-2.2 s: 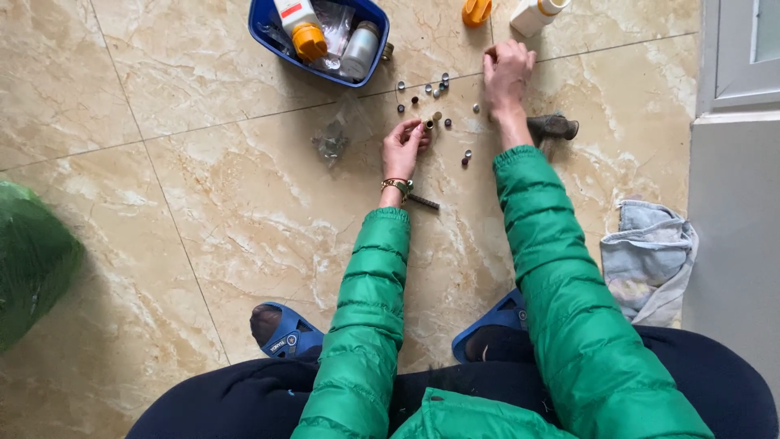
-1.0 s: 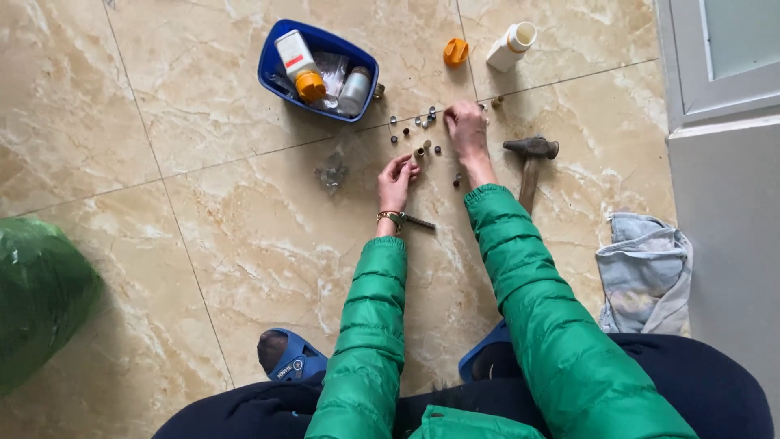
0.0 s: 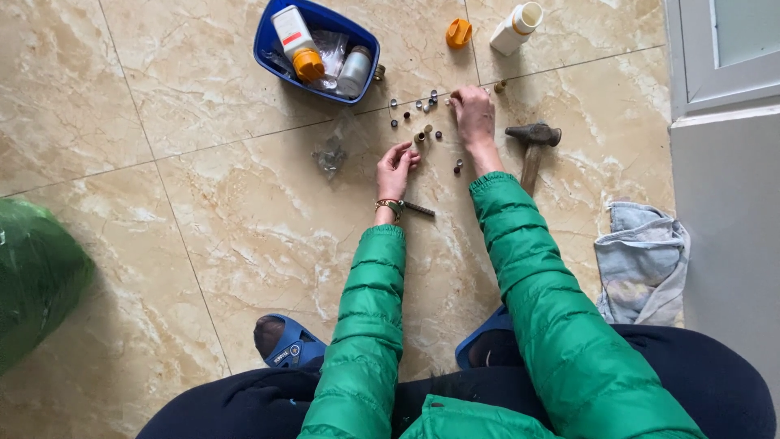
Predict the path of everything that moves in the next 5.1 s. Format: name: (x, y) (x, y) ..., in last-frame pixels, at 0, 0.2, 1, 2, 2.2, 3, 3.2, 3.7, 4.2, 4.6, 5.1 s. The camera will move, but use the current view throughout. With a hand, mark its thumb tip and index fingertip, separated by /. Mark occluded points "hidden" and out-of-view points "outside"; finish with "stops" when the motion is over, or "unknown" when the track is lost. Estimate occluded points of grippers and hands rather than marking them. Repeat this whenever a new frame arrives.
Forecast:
small metal seal ring: (427, 109) (427, 109) (427, 109) hidden hidden (422, 139) (423, 140) (421, 141) (420, 142) (419, 143) hidden
left hand: (407, 152)/(409, 141) (407, 151)/(410, 140) (406, 151)/(409, 140) (414, 132)/(417, 125) (416, 131)/(416, 127) (418, 133)/(419, 128) stops
right hand: (449, 100)/(450, 99) (447, 101)/(450, 102) (446, 99)/(449, 101) (422, 137)/(426, 137) (423, 138)/(427, 137) (423, 136)/(423, 130) (425, 137)/(424, 131) (423, 138)/(421, 133) stops

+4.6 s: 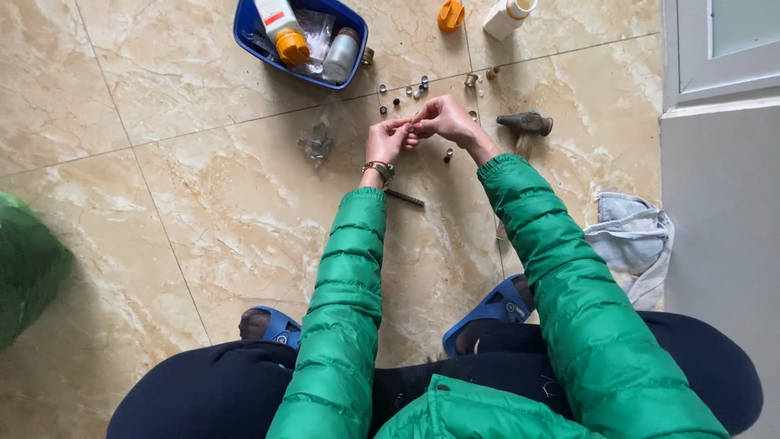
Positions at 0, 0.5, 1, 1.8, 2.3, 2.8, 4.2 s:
hollow brass sleeve: (414, 119) (414, 119) (414, 119) (398, 121) (401, 122) (403, 121) hidden
solid brass plug: (418, 111) (418, 111) (418, 111) (429, 110) (428, 102) (419, 106) (403, 118)
right hand: (414, 126)/(413, 120) (416, 124)/(411, 121) (440, 95)/(435, 85) (425, 102)/(430, 96) (425, 104)/(427, 98) (414, 110)/(420, 96) (404, 115)/(406, 110)

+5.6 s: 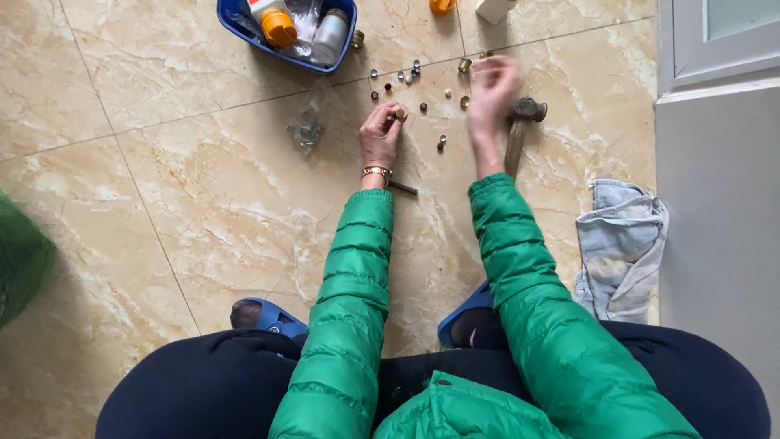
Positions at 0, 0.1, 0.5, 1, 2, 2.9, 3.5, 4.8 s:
hammer with wooden handle: (526, 111) (524, 110) (515, 107) (410, 106) (401, 105) (412, 97) (422, 85) (408, 98)
right hand: (485, 64)/(490, 55) (515, 77)/(534, 71) (504, 123)/(523, 120) (403, 124)/(413, 116) (393, 124)/(404, 116) (402, 115)/(410, 102) (413, 102)/(421, 112) (396, 116)/(407, 122)

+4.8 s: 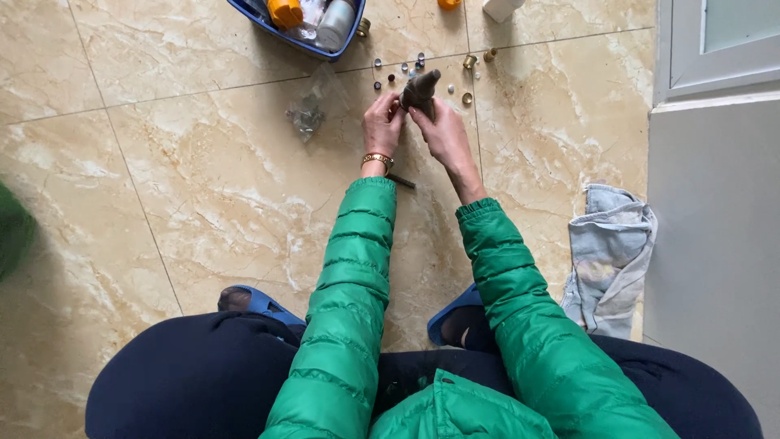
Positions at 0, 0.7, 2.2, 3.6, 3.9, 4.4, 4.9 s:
right hand: (407, 107)/(417, 114) (411, 102)/(419, 116) (416, 95)/(425, 97) (407, 109)/(419, 105) (418, 96)/(431, 94) (411, 98)/(421, 98) (406, 114)/(416, 114)

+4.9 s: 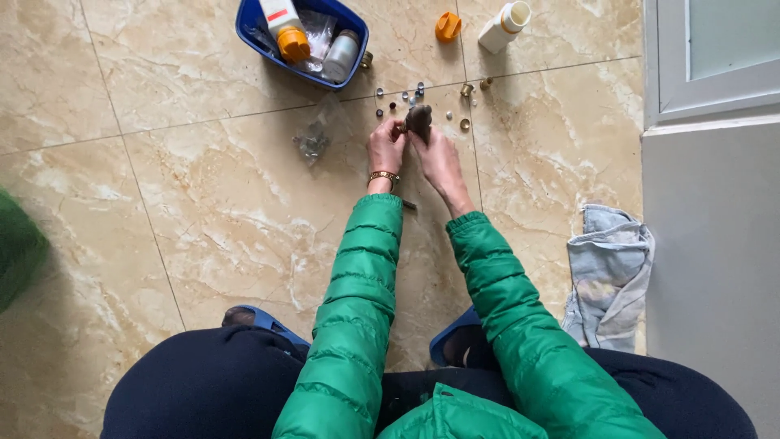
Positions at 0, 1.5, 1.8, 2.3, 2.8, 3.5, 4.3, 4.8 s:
hammer with wooden handle: (419, 118) (540, 129) stops
dark metal rod: (408, 205) (408, 205) (408, 205) (402, 185) (408, 162) (418, 125) (431, 128) (429, 127)
solid brass plug: hidden (440, 102) (440, 125) stops
left hand: (406, 135)/(405, 125) (409, 132)/(405, 119) (413, 129)/(406, 114) (410, 121)/(406, 109) (387, 115)/(391, 115) (398, 118)/(398, 120) (404, 117)/(407, 118) (406, 119)/(406, 122)
right hand: (408, 134)/(417, 134) (435, 99)/(440, 95) (431, 131)/(441, 121) (396, 172)/(400, 157) (406, 163)/(412, 161) (411, 133)/(411, 125) stops

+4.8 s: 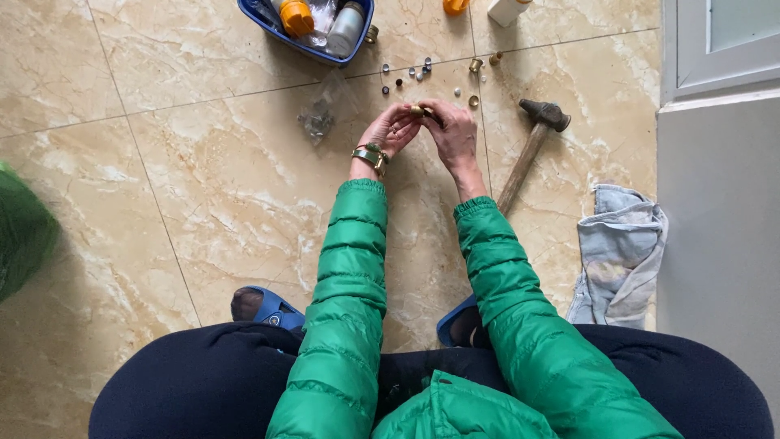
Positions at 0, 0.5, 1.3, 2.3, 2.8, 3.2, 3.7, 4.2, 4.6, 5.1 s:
dark metal rod: (429, 113) (429, 116) (443, 117) (446, 128) (461, 118) (459, 112) (448, 153) stops
hollow brass sleeve: (417, 110) (416, 112) (430, 113) (420, 127) (417, 126) (412, 121) (396, 120) (387, 113) (375, 136) (371, 133)
solid brass plug: (439, 108) (439, 108) (439, 108) (439, 108) (439, 108) (439, 108) (439, 108) (453, 100) outside hidden
open white plastic bottle: (508, 11) (508, 11) (508, 11) (508, 11) (508, 11) (508, 11) (508, 11) (508, 11) (508, 11) outside
left hand: (408, 103)/(408, 106) (405, 109)/(408, 106) (395, 104)/(403, 98) (401, 108)/(403, 85) (389, 118)/(403, 97) (412, 125)/(417, 116) (398, 127)/(401, 111) (392, 115)/(386, 106) (380, 137)/(372, 131) (375, 139)/(364, 126)
right hand: (413, 119)/(416, 105) (413, 118)/(413, 105) (428, 120)/(430, 106) (420, 136)/(423, 122) (422, 136)/(423, 121) (423, 138)/(425, 123) (438, 115)/(445, 103) (438, 99)/(443, 96) outside outside

